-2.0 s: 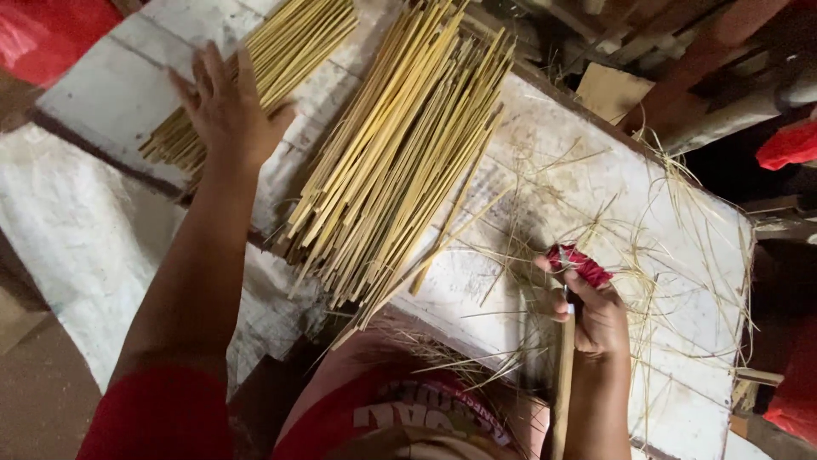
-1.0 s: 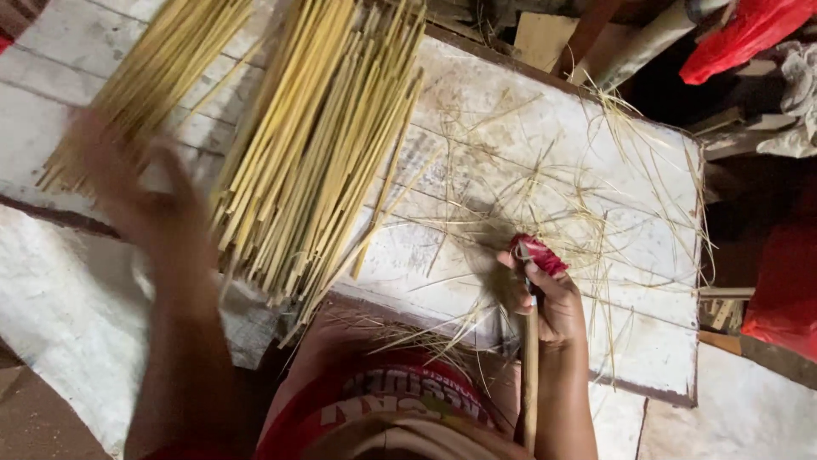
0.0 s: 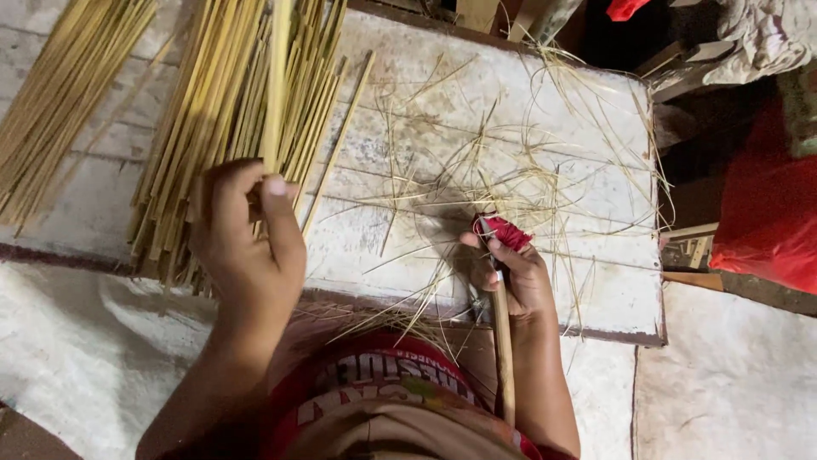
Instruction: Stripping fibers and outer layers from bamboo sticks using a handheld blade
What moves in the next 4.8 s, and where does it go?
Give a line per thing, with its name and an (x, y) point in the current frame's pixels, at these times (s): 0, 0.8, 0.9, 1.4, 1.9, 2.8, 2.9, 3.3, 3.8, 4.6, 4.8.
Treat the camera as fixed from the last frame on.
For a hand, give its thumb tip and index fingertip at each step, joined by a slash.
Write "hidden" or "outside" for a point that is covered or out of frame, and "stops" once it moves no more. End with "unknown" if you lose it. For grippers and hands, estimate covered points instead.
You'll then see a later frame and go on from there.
knife with long wooden handle: (502, 322) (517, 321) (487, 321) (550, 303) (475, 329) (563, 280) (504, 308) (563, 288) (561, 290) (481, 320) (558, 285)
thin bamboo stick: (277, 89) (486, 216) (480, 219) (452, 244) (459, 224) (447, 233) (449, 223) (450, 249) (449, 249) (453, 227) (452, 247)
left hand: (267, 180)/(271, 167) (398, 273)/(404, 263) (403, 274)/(404, 264) (367, 296)/(368, 282) (384, 279)/(389, 273) (366, 297)/(378, 297) (377, 291)/(390, 304) (370, 304)/(378, 301) (371, 301)/(375, 297) (382, 287)/(384, 281) (368, 300)/(370, 293)
right hand: (492, 247)/(485, 235) (513, 230)/(503, 214) (461, 239)/(448, 215) (540, 209)/(527, 193) (435, 255)/(419, 243) (561, 180)/(562, 179) (474, 244)/(459, 194) (567, 184)/(553, 171) (554, 195)/(538, 178) (446, 229)/(437, 231) (554, 174)/(539, 173)

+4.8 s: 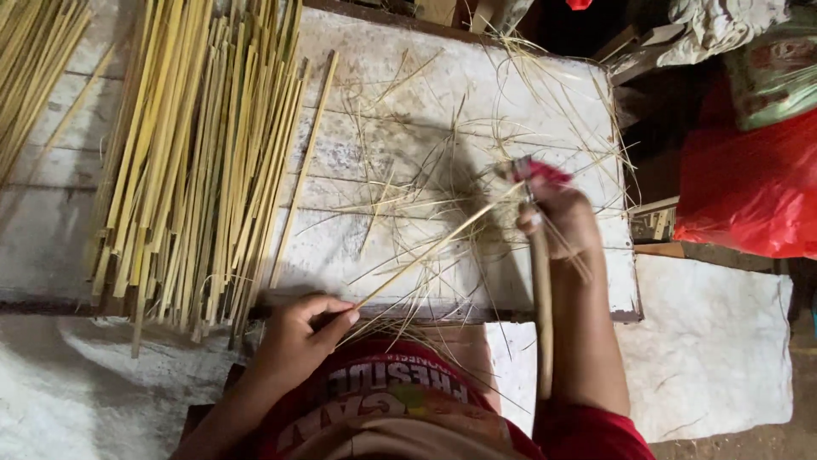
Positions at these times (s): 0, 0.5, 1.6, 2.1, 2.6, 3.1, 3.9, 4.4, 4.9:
knife with long wooden handle: (541, 279) (510, 294) (507, 284) (523, 268) (522, 258) (502, 281) (437, 328) (439, 320) (483, 295)
thin bamboo stick: (434, 249) (443, 230) (404, 225) (396, 224) (412, 235) (410, 237) (411, 228) (404, 228) (399, 239)
left hand: (354, 312)/(355, 304) (375, 296)/(376, 287) (352, 289)/(357, 277) (342, 285)/(349, 276) (350, 297)/(356, 290) (351, 293)/(354, 284) (357, 274)/(359, 267) (351, 271)/(350, 266) (338, 288)/(340, 276)
right hand: (529, 169)/(514, 168) (479, 206)/(466, 199) (499, 162)/(465, 160) (504, 182)/(506, 170) (499, 161)/(488, 157) (475, 194)/(452, 180) (389, 266)/(373, 240) (393, 261)/(392, 245) (449, 219)/(440, 206)

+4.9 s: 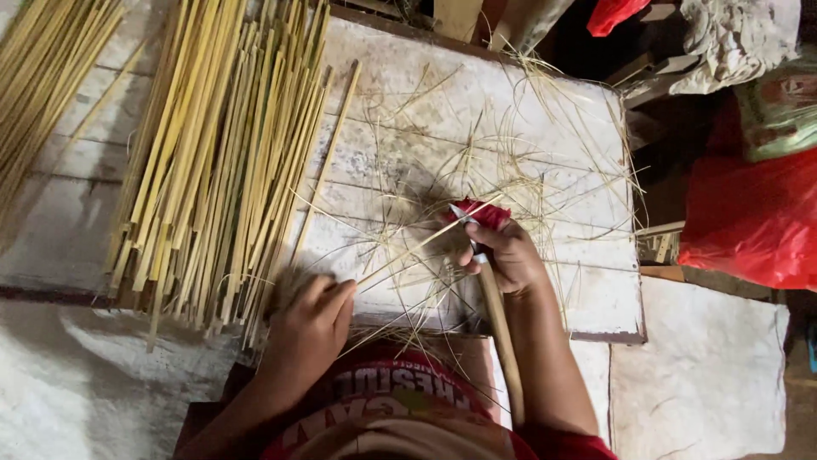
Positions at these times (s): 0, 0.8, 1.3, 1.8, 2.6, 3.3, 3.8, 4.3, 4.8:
knife with long wooden handle: (495, 310) (486, 316) (499, 316) (506, 327) (464, 348) (518, 295) (517, 297) (480, 331) (440, 346)
thin bamboo stick: (415, 249) (378, 292) (381, 212) (306, 133) (440, 249) (411, 260) (405, 263) (394, 278) (401, 264)
left hand: (353, 294)/(355, 282) (379, 297)/(378, 309) (391, 219)/(393, 211) (336, 161)/(346, 153) (409, 281)/(408, 277) (377, 295)/(379, 294) (373, 298)/(380, 290) (369, 302)/(379, 295) (367, 301)/(372, 291)
right hand: (465, 232)/(456, 219) (461, 234)/(439, 216) (489, 233)/(476, 209) (504, 241)/(483, 232) (431, 275)/(420, 266) (496, 196)/(483, 179) (495, 197)/(480, 177) (447, 249)/(435, 261) (397, 291)/(384, 276)

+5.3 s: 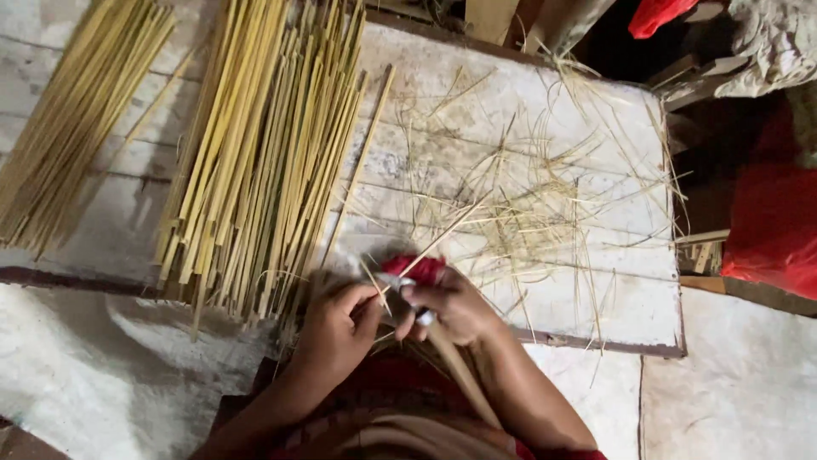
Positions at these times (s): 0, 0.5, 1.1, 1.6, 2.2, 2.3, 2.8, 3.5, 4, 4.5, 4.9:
knife with long wooden handle: (446, 350) (521, 312) (487, 344) (465, 344) (506, 330) (521, 323) (501, 332) (532, 311) (524, 314) (534, 315) (553, 323)
thin bamboo stick: (415, 262) (408, 265) (430, 265) (436, 253) (406, 282) (413, 278) (386, 297) (389, 285) (387, 284) (384, 284) (445, 64)
left hand: (376, 301)/(380, 297) (366, 301)/(366, 299) (388, 299)/(385, 302) (401, 281)/(398, 290) (394, 289)/(392, 292) (392, 295)/(391, 296) (402, 291)/(402, 288) (403, 279)/(402, 281) (404, 273)/(397, 287) (397, 277)/(397, 281) (453, 163)/(452, 151)
right hand: (401, 294)/(386, 282) (522, 210)/(517, 208) (455, 273)/(447, 260) (422, 286)/(407, 270) (472, 256)/(461, 245) (492, 243)/(479, 223) (473, 254)/(454, 227) (511, 228)/(498, 205) (503, 231)/(489, 209) (515, 232)/(499, 209) (554, 247)/(545, 219)

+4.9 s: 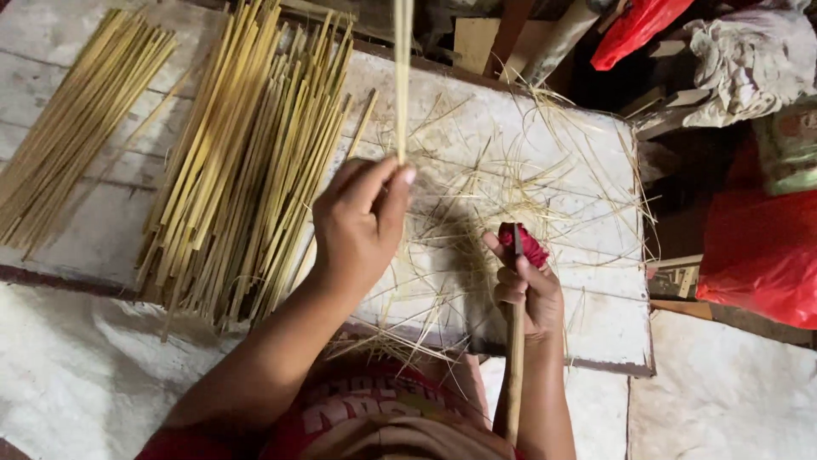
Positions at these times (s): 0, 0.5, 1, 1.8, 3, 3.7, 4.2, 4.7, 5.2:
knife with long wooden handle: (516, 335) (533, 331) (535, 316) (532, 324) (534, 306) (283, 213) (289, 214) (436, 272) (486, 333)
thin bamboo stick: (402, 89) (487, 249) (448, 256) (438, 241) (409, 221) (93, 150) hidden hidden hidden
left hand: (410, 177)/(410, 166) (388, 290)/(400, 281) (373, 310)/(375, 315) (353, 303)/(361, 295) (334, 296)/(343, 278) (96, 208)/(100, 203) (77, 166)/(38, 152) (336, 241)/(328, 226) (381, 288)/(393, 273)
right hand: (518, 262)/(510, 235) (535, 236)/(520, 219) (519, 214)/(505, 205) (536, 221)/(524, 208) (538, 215)/(528, 198) (156, 109)/(169, 106) (168, 115)/(175, 109) (393, 176)/(382, 164) (476, 253)/(462, 231)

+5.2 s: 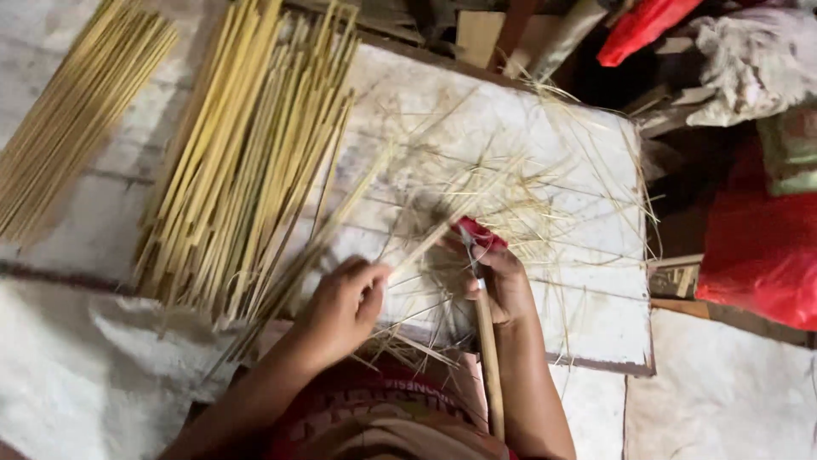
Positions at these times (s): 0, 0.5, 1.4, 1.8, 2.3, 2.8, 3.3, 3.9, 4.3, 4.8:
knife with long wooden handle: (486, 332) (515, 334) (589, 355) (539, 342) (534, 337) (518, 346) (528, 336) (531, 334) (451, 362) (516, 348)
thin bamboo stick: (444, 226) (481, 239) (436, 327) (443, 169) (511, 256) (486, 252) (467, 257) (460, 265) stops
greenish bamboo stick: (313, 253) (333, 235) (345, 206) (345, 206) (327, 214) (312, 240) stops
pile of bamboo shavings: (485, 204) (485, 204) (485, 204) (470, 147) (459, 147) stops
left hand: (380, 289)/(391, 274) (366, 269)/(346, 244) (323, 310)/(309, 328) (370, 226)/(377, 215) (363, 259)/(332, 227) (399, 313)/(409, 300) (385, 318)/(388, 300) (384, 318)/(389, 309) (396, 306)/(400, 296) (391, 318)/(406, 323)
right hand: (475, 251)/(460, 230) (508, 249)/(503, 235) (618, 281)/(614, 248) (548, 260)/(537, 230) (539, 252)/(528, 235) (506, 261)/(492, 240) (498, 254)/(489, 231) (505, 252)/(490, 225) (413, 301)/(403, 299) (494, 253)/(487, 248)

